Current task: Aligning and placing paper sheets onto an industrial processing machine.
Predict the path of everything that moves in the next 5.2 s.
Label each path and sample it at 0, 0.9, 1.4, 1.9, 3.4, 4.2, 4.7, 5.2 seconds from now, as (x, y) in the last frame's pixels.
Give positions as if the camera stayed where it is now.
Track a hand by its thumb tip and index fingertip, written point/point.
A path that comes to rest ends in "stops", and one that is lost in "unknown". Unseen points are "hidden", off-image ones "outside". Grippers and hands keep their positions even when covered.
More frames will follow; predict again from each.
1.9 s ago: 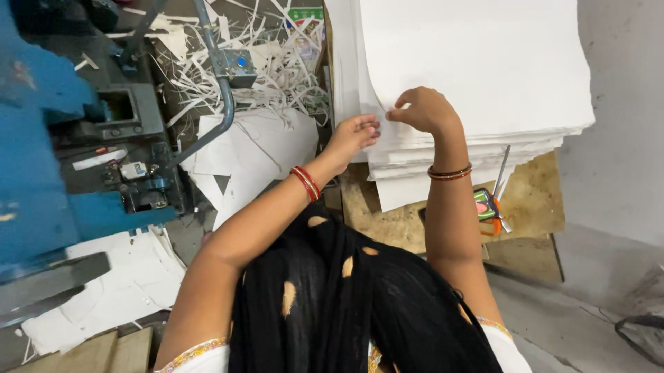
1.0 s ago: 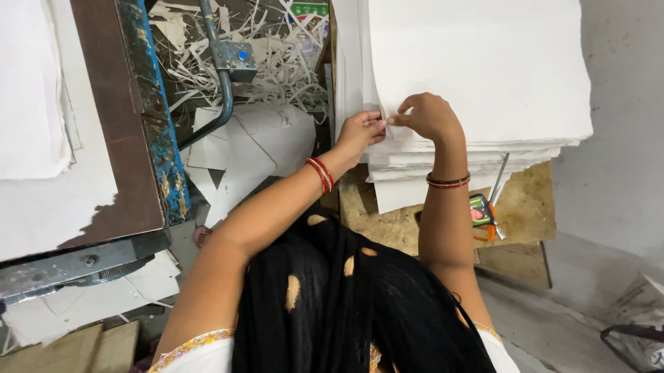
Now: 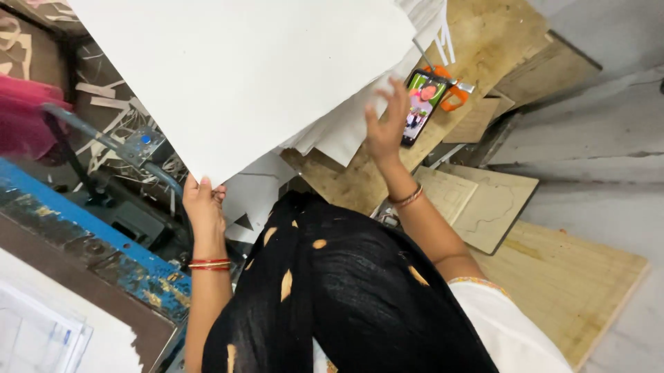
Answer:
large white paper sheet: (244, 57) (327, 5) outside (313, 4) (119, 97) (129, 103) (136, 199) (136, 199)
left hand: (205, 176)/(206, 165) (267, 149)/(271, 143) (304, 86)/(301, 78) (233, 168)/(235, 161) (95, 270)/(92, 274) (92, 283)/(87, 283) unknown
right hand: (365, 106)/(380, 88) (408, 98)/(410, 87) (359, 120)/(362, 96) (455, 59)/(462, 47) (167, 174)/(169, 157) (174, 201)/(177, 169) (232, 89)/(238, 77) (399, 73)/(374, 16)

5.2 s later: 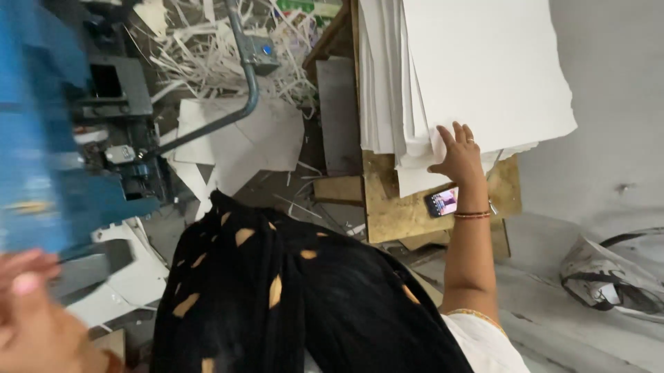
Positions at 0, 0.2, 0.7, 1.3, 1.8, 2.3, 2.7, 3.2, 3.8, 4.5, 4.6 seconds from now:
large white paper sheet: (486, 64) (498, 59) (514, 59) (519, 62) (514, 68) (511, 60) (509, 63) (515, 66) stops
left hand: (19, 247)/outside (109, 215)/(91, 208) (214, 175)/(207, 160) (333, 154)/(337, 139) (418, 124)/(426, 113) (402, 116)/(402, 97) (381, 117)/(383, 108) (380, 125)/(383, 118) (414, 120)/(413, 109) stops
right hand: (428, 171)/(438, 129) (442, 142)/(441, 123) (416, 124)/(436, 107) (426, 119)/(441, 108) (425, 111)/(435, 106) (413, 129)/(429, 102) (412, 136)/(419, 101) (420, 134)/(412, 120) (430, 129)/(425, 108) (422, 123)/(419, 102) (422, 123)/(419, 103)

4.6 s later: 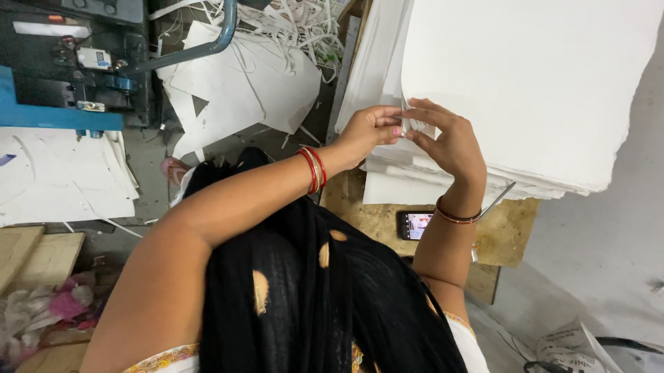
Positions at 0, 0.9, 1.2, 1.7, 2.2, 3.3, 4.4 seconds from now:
large white paper sheet: (524, 83) (517, 59) (503, 47) (505, 55) (503, 62) (499, 61) (424, 92)
left hand: (399, 128)/(403, 112) (399, 106)/(398, 123) (395, 104)/(404, 116) (402, 105)/(411, 108) (394, 110)/(404, 113) (393, 111)/(396, 109) (321, 77)/(316, 77)
right hand: (405, 137)/(405, 113) (396, 134)/(418, 93) (408, 122)/(413, 108) (410, 118)/(413, 112) (415, 114)/(416, 109) (392, 127)/(402, 120) (424, 211)/(426, 203)

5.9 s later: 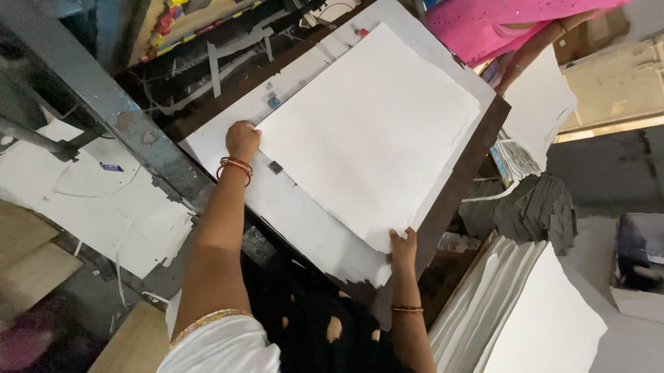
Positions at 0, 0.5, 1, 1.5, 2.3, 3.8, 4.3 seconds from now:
large white paper sheet: (371, 135) (371, 131) (361, 133) (402, 181) hidden hidden hidden
large white paper sheet: (548, 326) (548, 326) (548, 326) (548, 326) (558, 347) (560, 343) (555, 337)
left hand: (261, 131)/(258, 131) (257, 123)/(254, 121) (234, 129)/(230, 118) (341, 235)/(342, 218) (470, 331)/(477, 327) (496, 332)/(499, 337) (500, 331)/(497, 333)
right hand: (392, 229)/(400, 226) (388, 236)/(406, 226) (414, 264)/(418, 256) (479, 332)/(491, 335) (505, 325)/(507, 327) (494, 352)/(514, 333) (493, 348)/(503, 335)

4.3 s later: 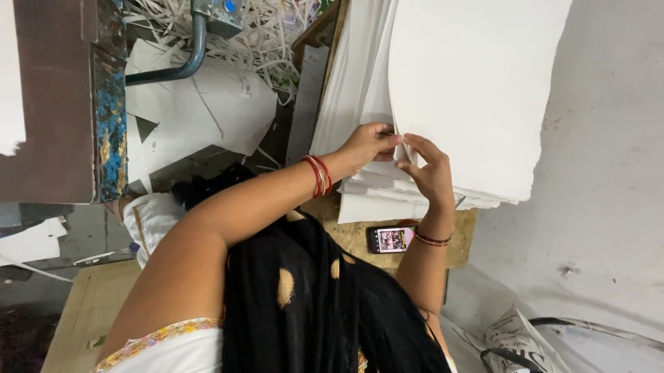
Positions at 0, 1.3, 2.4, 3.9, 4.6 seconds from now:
large white paper sheet: (475, 93) (481, 77) (417, 112) outside outside
left hand: (400, 136)/(402, 135) (393, 134)/(390, 142) (251, 122)/(252, 114) outside outside
right hand: (395, 163)/(405, 139) (389, 156)/(392, 142) (415, 226)/(418, 218) (161, 68)/(181, 47) (139, 85)/(161, 47)

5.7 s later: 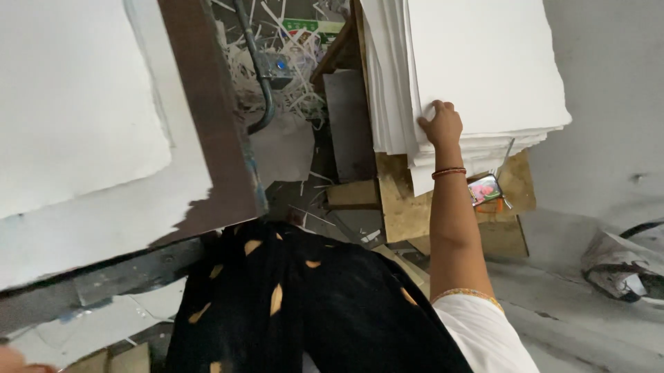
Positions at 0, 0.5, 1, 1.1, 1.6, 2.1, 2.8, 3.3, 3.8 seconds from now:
large white paper sheet: (486, 60) (502, 73) (497, 58) (491, 45) (453, 53) (442, 74) (123, 8) (118, 10) (95, 30)
left hand: (18, 246)/(3, 223) (338, 171)/(342, 155) (415, 130)/(415, 130) (418, 123)/(417, 130) (336, 123)/(346, 122) (384, 59)/(381, 55) (0, 127)/outside (3, 143)/outside outside
right hand: (419, 118)/(435, 103) (433, 109)/(438, 105) (420, 110)/(427, 109) (415, 110)/(421, 107) (492, 147)/(495, 140) (440, 172)/(438, 168) (252, 100)/(260, 80) (249, 119)/(260, 91) (333, 119)/(334, 110)

